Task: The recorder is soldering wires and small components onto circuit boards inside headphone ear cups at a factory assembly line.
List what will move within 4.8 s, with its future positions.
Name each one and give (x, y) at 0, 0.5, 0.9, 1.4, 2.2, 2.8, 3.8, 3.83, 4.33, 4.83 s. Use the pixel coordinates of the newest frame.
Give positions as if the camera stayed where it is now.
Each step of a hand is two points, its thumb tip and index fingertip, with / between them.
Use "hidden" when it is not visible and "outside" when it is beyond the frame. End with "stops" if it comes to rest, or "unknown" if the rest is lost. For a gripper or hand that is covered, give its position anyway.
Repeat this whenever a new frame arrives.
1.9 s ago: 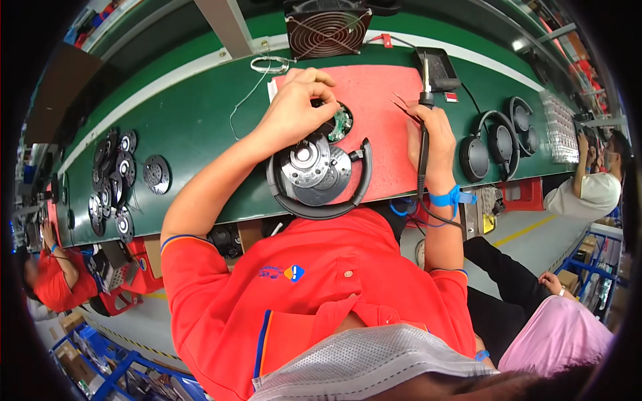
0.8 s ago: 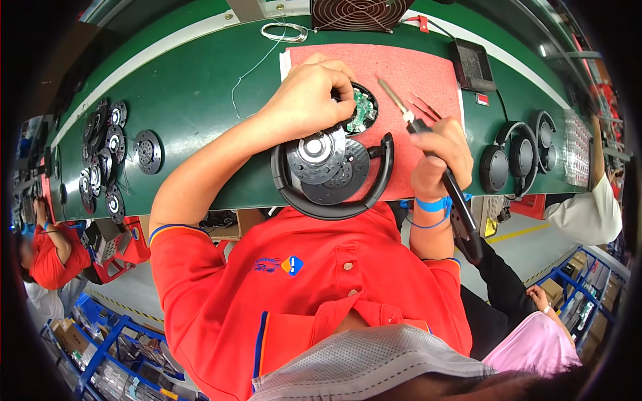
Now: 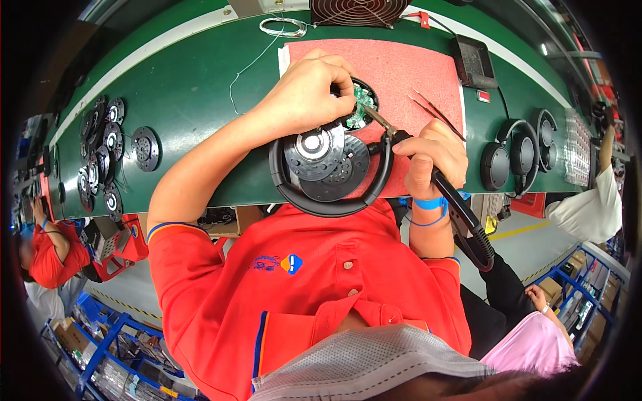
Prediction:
soldering iron: (413, 148) (404, 91) (400, 94) (431, 140) (414, 145) (410, 143) (412, 147) (413, 147) (411, 148) (416, 150)
round speaker driver plate with wires: (313, 149) (312, 148) (313, 148) (311, 148) (306, 152) hidden (296, 155) stops
left hand: (346, 99)/(341, 95) (363, 97)/(357, 97) (365, 93)/(363, 88) (348, 102)/(346, 100) (344, 105)/(342, 102) unknown
right hand: (404, 146)/(400, 144) (371, 103)/(382, 85) (367, 109)/(381, 86) (446, 174)/(420, 136) (425, 147)/(408, 144) (418, 143)/(402, 141) (422, 146)/(405, 146) (421, 146)/(405, 146) (418, 145)/(401, 145) (419, 148)/(407, 146)

